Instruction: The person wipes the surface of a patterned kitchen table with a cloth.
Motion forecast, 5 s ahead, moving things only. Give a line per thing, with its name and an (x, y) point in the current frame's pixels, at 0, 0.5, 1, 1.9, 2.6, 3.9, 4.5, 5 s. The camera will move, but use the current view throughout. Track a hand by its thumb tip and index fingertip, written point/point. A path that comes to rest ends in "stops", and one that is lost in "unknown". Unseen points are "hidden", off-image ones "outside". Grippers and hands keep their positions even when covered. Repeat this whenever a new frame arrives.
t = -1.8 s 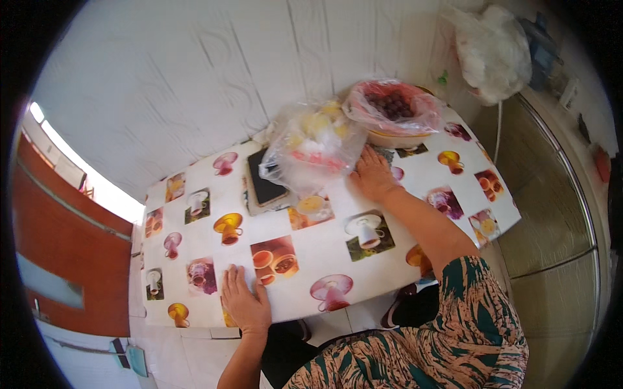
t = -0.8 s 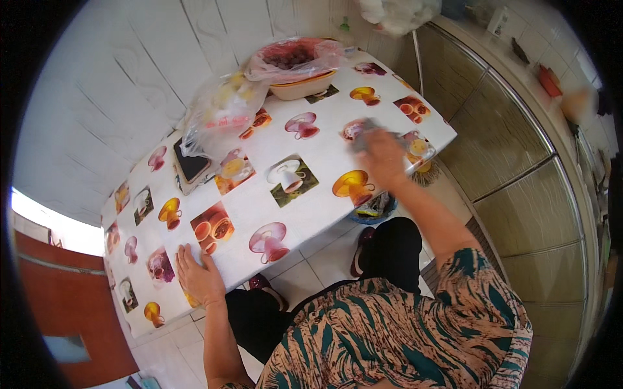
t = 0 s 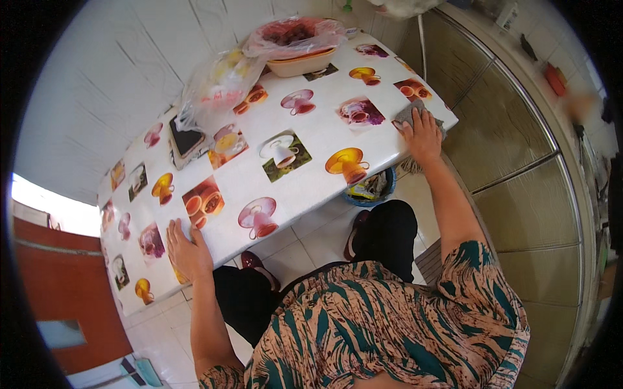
gray cleaning cloth: (417, 122) (235, 226) (375, 149) (225, 234) (381, 135) (353, 131) (247, 132) (361, 90)
left hand: (192, 227)/(176, 221) (189, 228)/(174, 222) (190, 228)/(174, 221) (187, 230)/(177, 221) (189, 232)/(177, 221) (186, 239)/(175, 227) (186, 241)/(175, 230) (182, 243)/(174, 234)
right hand: (405, 123)/(416, 109) (239, 258)/(217, 237) (379, 173)/(363, 148) (235, 251)/(206, 248) (371, 143)/(377, 119) (337, 149)/(341, 123) (235, 150)/(230, 128) (349, 101)/(350, 82)

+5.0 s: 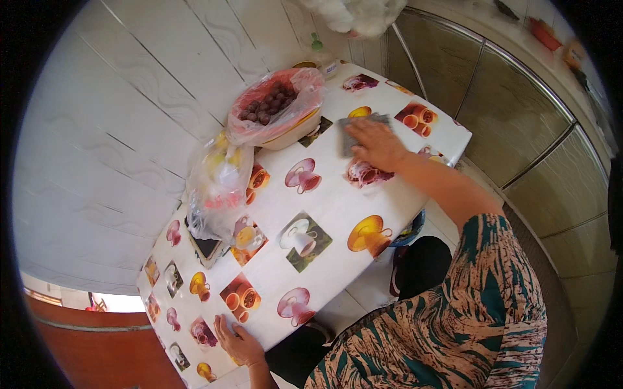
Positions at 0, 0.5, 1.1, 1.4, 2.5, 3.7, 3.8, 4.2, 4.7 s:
gray cleaning cloth: (363, 134) (391, 112) (388, 90) (431, 110) (265, 291) (247, 261) (243, 251) (296, 261) (205, 334)
left hand: (233, 326)/(222, 318) (233, 329)/(219, 320) (231, 332)/(218, 325) (232, 327)/(220, 318) (234, 315)/(220, 310) (275, 266)/(256, 248) (269, 254)/(249, 236) (326, 272)/(313, 249) (222, 334)/(204, 326)
right hand: (354, 150)/(349, 127) (378, 125)/(376, 104) (374, 101)/(376, 84) (423, 120)/(423, 102) (270, 311)/(247, 295) (314, 232)/(314, 200) (314, 232)/(314, 201) (316, 223)/(314, 198) (316, 224)/(316, 197)

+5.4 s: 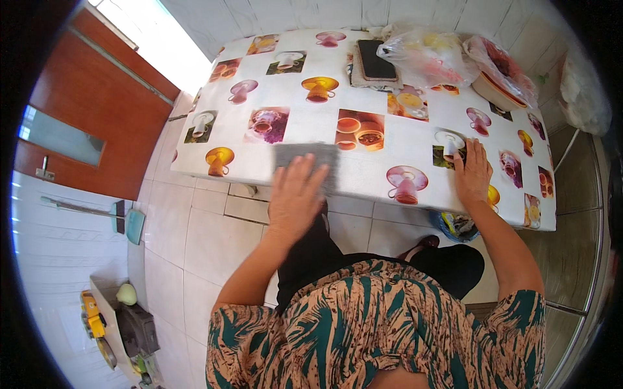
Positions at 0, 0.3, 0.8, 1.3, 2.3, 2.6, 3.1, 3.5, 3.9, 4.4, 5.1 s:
gray cleaning cloth: (305, 167) (231, 159) (351, 162) (220, 166) (183, 152) (221, 131) (294, 134) (201, 123) (207, 90) (289, 45) (242, 49)
left hand: (318, 197)/(323, 165) (249, 181)/(243, 150) (363, 198)/(374, 165) (242, 181)/(229, 156) (187, 147)/(177, 149) (239, 134)/(231, 115) (320, 152)/(309, 121) (215, 119)/(198, 114) (218, 87)/(203, 84) (304, 49)/(295, 36) (252, 50)/(242, 44)

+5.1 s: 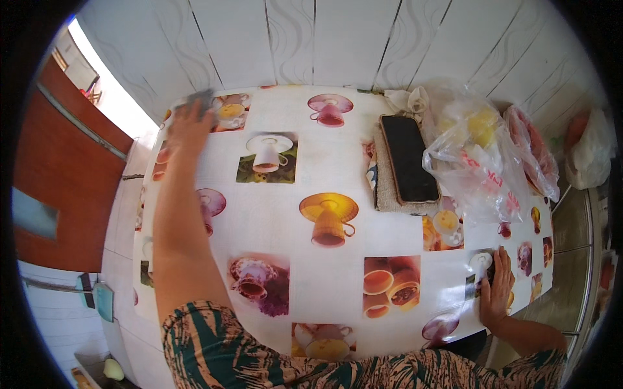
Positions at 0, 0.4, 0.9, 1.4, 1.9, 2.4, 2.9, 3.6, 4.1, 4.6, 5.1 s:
gray cleaning cloth: (195, 109) (209, 123) (327, 198) (181, 274) (351, 233) (270, 146) (277, 177) (290, 229) (370, 294) (156, 252) (208, 286)
left hand: (208, 112)/(195, 100) (229, 127)/(212, 110) (353, 221)/(341, 183) (205, 281)/(177, 260) (377, 251)/(365, 215) (296, 151)/(276, 124) unknown

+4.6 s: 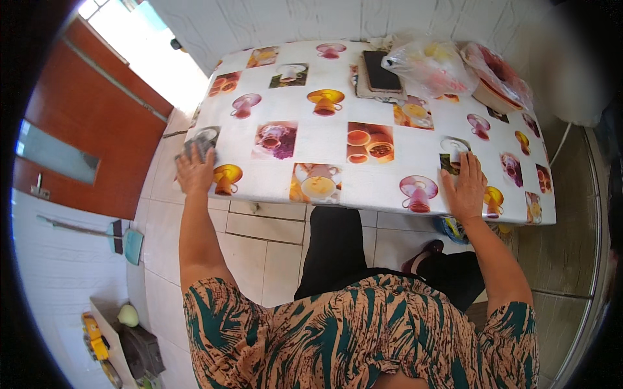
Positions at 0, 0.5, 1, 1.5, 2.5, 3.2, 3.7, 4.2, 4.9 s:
gray cleaning cloth: (198, 153) (236, 166) (401, 160) (399, 163) (414, 177) (423, 130) (526, 196) (345, 178) (513, 204)
left hand: (211, 151)/(191, 144) (252, 172)/(229, 156) (423, 180)/(412, 147) (293, 155)/(281, 140) (290, 158)/(279, 144) (280, 168)/(286, 158) (281, 165)/(287, 158) (278, 163)/(284, 156) (300, 153)/(300, 137)
right hand: (445, 174)/(466, 153) (441, 172)/(463, 154) (449, 166)/(455, 154) (376, 179)/(394, 148) (392, 196)/(400, 164) (408, 145)/(416, 119) (511, 193)/(524, 183) (330, 212)/(325, 179) (501, 219)/(512, 196)

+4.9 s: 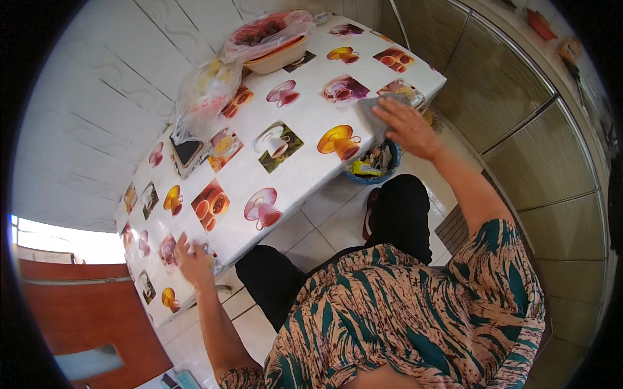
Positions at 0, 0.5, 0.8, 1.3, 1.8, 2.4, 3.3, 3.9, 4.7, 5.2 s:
gray cleaning cloth: (384, 114) (329, 142) (285, 132) (238, 138) (304, 86) (351, 115) (413, 64) (351, 34) (326, 49) (421, 72)
left hand: (193, 245)/(185, 234) (278, 183)/(258, 162) (278, 184)/(261, 166) (280, 187)/(262, 166) (276, 188)/(258, 169) (273, 182)/(258, 165) (272, 190)/(257, 170) (274, 195)/(259, 177) (273, 197)/(257, 177) (274, 187)/(259, 167)
right hand: (387, 136)/(374, 110) (322, 169)/(311, 140) (278, 157)/(268, 133) (230, 156)/(225, 140) (299, 102)/(292, 84) (336, 135)/(334, 109) (406, 73)/(414, 59) (346, 41)/(351, 29) (310, 66)/(309, 52) (408, 82)/(412, 65)

